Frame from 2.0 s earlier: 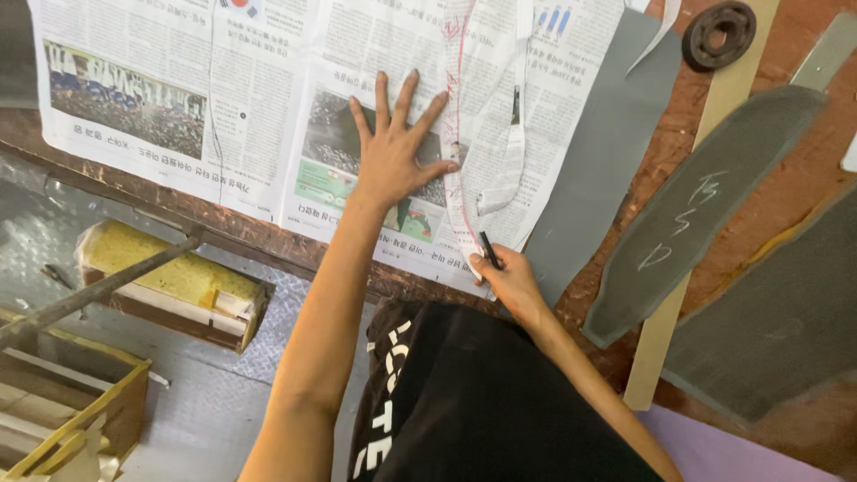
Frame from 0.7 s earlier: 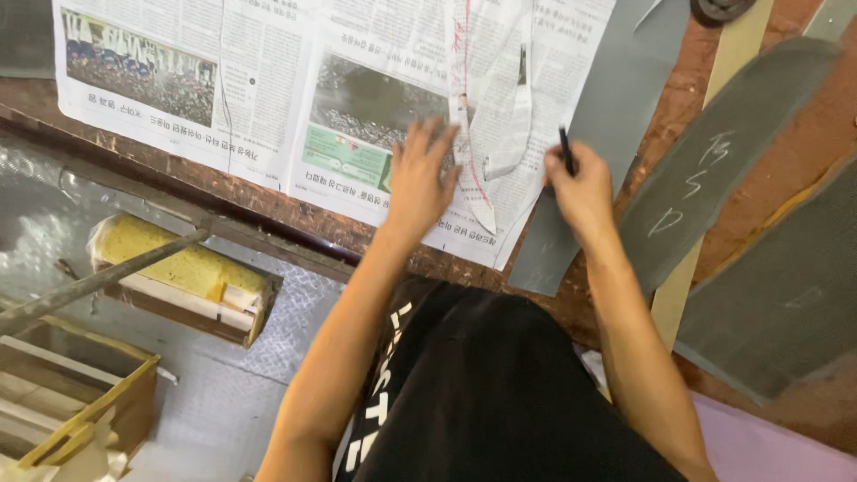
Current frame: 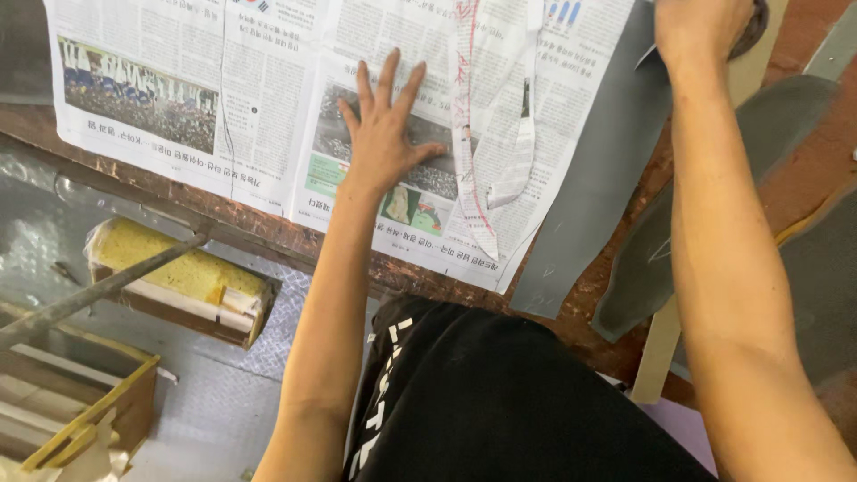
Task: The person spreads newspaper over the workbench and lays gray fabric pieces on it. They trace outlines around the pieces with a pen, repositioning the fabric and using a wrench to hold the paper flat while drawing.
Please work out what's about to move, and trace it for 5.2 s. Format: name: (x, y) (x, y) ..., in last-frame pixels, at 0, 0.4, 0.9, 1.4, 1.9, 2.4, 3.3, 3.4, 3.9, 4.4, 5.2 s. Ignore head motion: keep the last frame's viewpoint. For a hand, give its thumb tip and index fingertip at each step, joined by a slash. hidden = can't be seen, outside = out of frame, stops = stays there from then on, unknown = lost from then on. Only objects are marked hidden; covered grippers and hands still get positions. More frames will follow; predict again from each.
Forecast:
black pen: (646, 109) (652, 35) (560, 207) (558, 230) (550, 248) (556, 238) (546, 107) (562, 114) (727, 216) outside (646, 130)
long red-marked newspaper strip: (465, 127) (465, 127) (465, 127) (465, 127) (465, 127) (465, 127) outside outside (557, 133) (541, 88) outside
short red-marked newspaper strip: hidden (632, 24) (507, 143) (510, 175) (496, 148) (482, 117) (484, 66) (486, 64) (493, 67) (570, 60) outside
left hand: (445, 155)/(425, 62) (446, 128)/(423, 69) (523, 153)/(529, 126) (508, 138)/(508, 112) (488, 68)/(492, 38) unknown

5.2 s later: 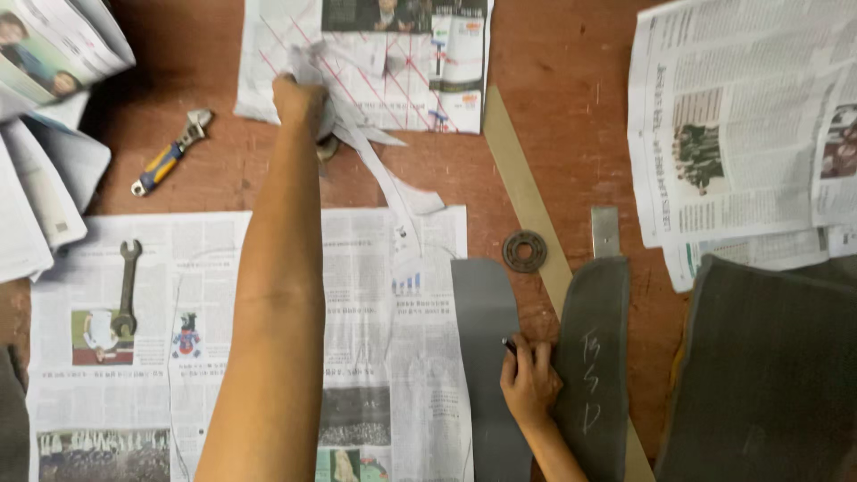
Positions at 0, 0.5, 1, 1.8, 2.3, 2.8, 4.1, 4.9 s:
black pen: (510, 347) (511, 344) (512, 344) (511, 341) (516, 345) (504, 396) hidden hidden
long red-marked newspaper strip: (328, 94) (325, 64) (378, 30) (353, 33) stops
short red-marked newspaper strip: (319, 87) (320, 57) (356, 27) hidden hidden hidden hidden hidden
curved newspaper strip with flared end: (382, 174) (382, 174) (407, 65) hidden hidden hidden hidden hidden
light gray fabric strip: (485, 368) (485, 368) (485, 368) (485, 368) (485, 368) (485, 368) (485, 368) (520, 385)
left hand: (329, 81)/(301, 68) (321, 47)/(306, 39) outside (448, 48)/(408, 13) (413, 397)/(395, 368) outside/(422, 477) outside (547, 457)/(522, 410)
right hand: (513, 351)/(518, 337) (512, 350)/(516, 335) (514, 348)/(517, 333) (515, 344)/(519, 330) (517, 350)/(521, 336) (493, 414)/(503, 378) outside/(676, 470) (607, 446)/(642, 429)

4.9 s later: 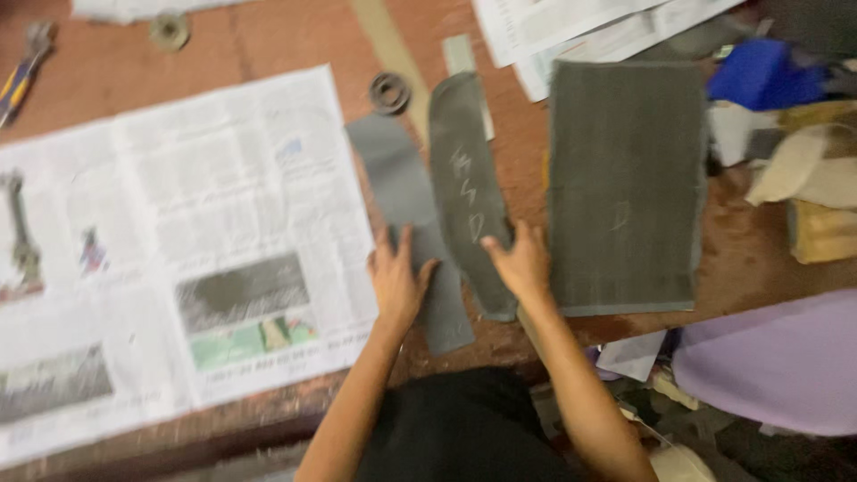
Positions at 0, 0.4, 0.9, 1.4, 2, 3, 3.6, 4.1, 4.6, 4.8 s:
black pen: hidden hidden hidden hidden hidden hidden (803, 159) (728, 176) (656, 191) (593, 217)
light gray fabric strip: (412, 221) (407, 186) (447, 236) (540, 148) (580, 133) hidden hidden hidden hidden hidden
dark gray fabric piece marked BSD: (469, 194) (473, 217) (484, 306) (574, 236) (591, 229) hidden hidden hidden hidden hidden
large dark gray fabric panel marked D: (627, 187) (627, 187) (627, 187) (627, 187) (577, 179) outside outside outside hidden hidden
dark gray fabric scrap: hidden hidden hidden (852, 146) (852, 146) (852, 146) outside hidden hidden hidden
left hand: (435, 261)/(401, 224) (422, 226)/(419, 223) (479, 337)/(480, 302) (580, 198)/(561, 151) (585, 198)/(568, 161) outside (582, 162)/(594, 148) (587, 163)/(599, 144) (593, 155)/(606, 135) (560, 181)/(567, 156)
right hand: (490, 244)/(517, 223) (483, 257)/(484, 231) (513, 299)/(502, 281) (597, 272)/(599, 240) (632, 224)/(649, 207) unknown

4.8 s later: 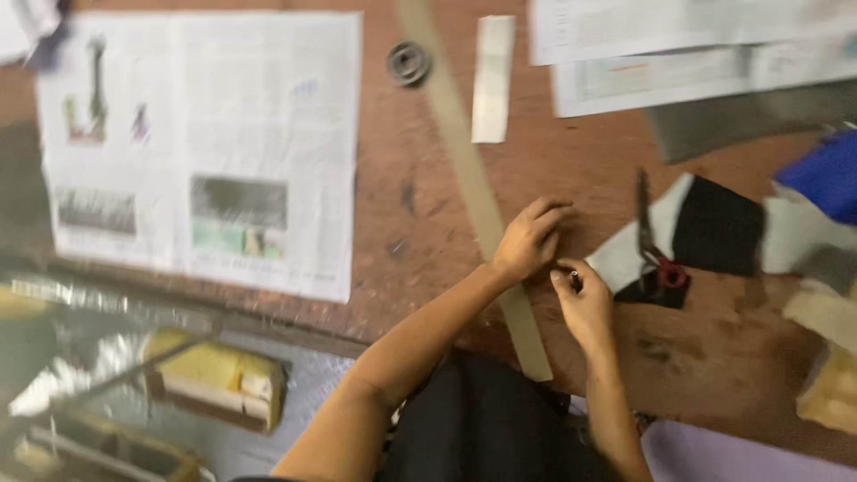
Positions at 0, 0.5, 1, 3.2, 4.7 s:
black pen: (574, 280) (521, 247) (527, 285) (296, 347) (289, 332)
long tan ruler: (469, 181) (469, 165) (468, 181) (291, 214) (312, 204)
left hand: (548, 231)/(565, 208) (282, 324)/(277, 312) (206, 245)/(200, 227) (285, 130)/(283, 117) (297, 173)/(295, 109)
right hand: (549, 267)/(559, 253) (492, 262)/(520, 248) (501, 275)/(511, 258) (290, 330)/(301, 336) (300, 309)/(305, 300)

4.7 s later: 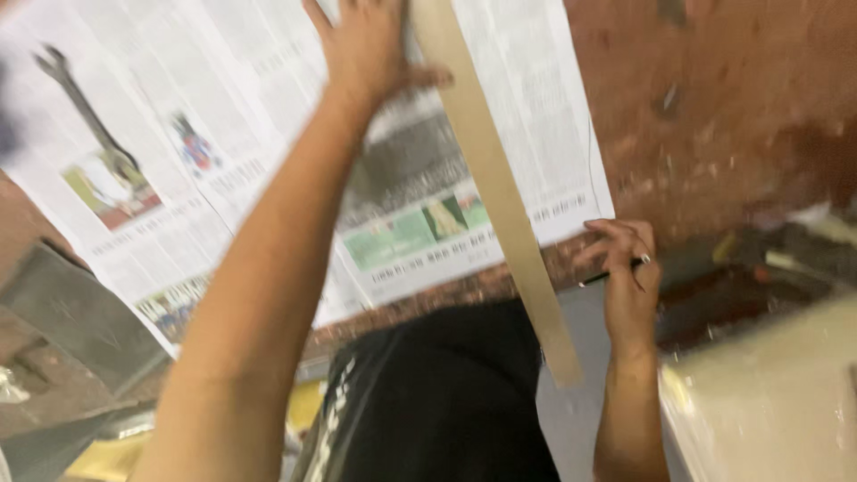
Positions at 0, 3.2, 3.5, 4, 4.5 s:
black pen: (613, 272) (424, 342) stops
long tan ruler: (469, 120) (212, 198) (222, 192) (253, 219) (247, 202)
left hand: (437, 85)/outside (221, 98)/(184, 55) (238, 94)/(214, 49) unknown
right hand: (620, 232)/(589, 225) (391, 356)/(416, 336) (389, 357)/(416, 337) stops

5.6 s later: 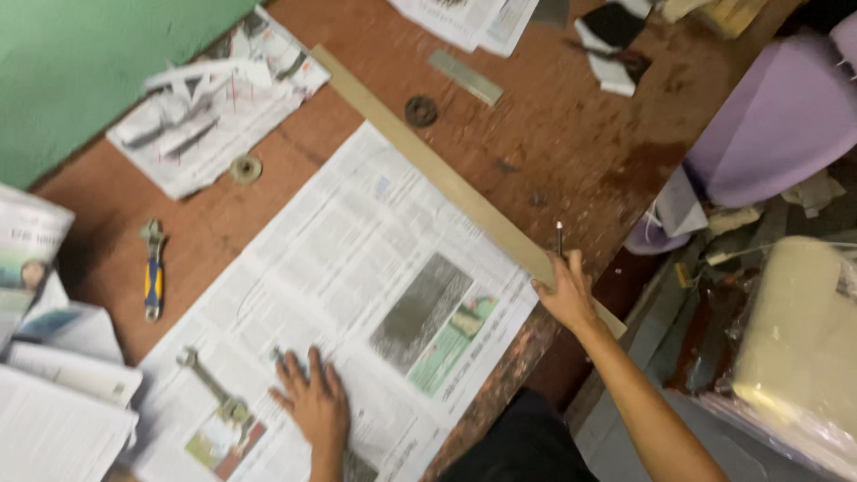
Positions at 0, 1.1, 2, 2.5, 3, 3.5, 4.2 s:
black pen: (558, 242) (598, 225) outside outside hidden hidden (454, 417)
large dark gray fabric panel marked D: hidden hidden outside outside outside (719, 2) (363, 331)
long tan ruler: (455, 187) (453, 166) (446, 174) stops
left hand: (330, 368)/(313, 350) (516, 222)/(514, 199) (544, 138)/(529, 121) (542, 140)/(526, 125) (544, 144)/(523, 128) (586, 239)/(576, 232) (379, 435)/(369, 430)
right hand: (533, 283)/(550, 248) (587, 229)/(582, 234) outside outside outside (663, 153)/(646, 157) (453, 406)/(431, 410)

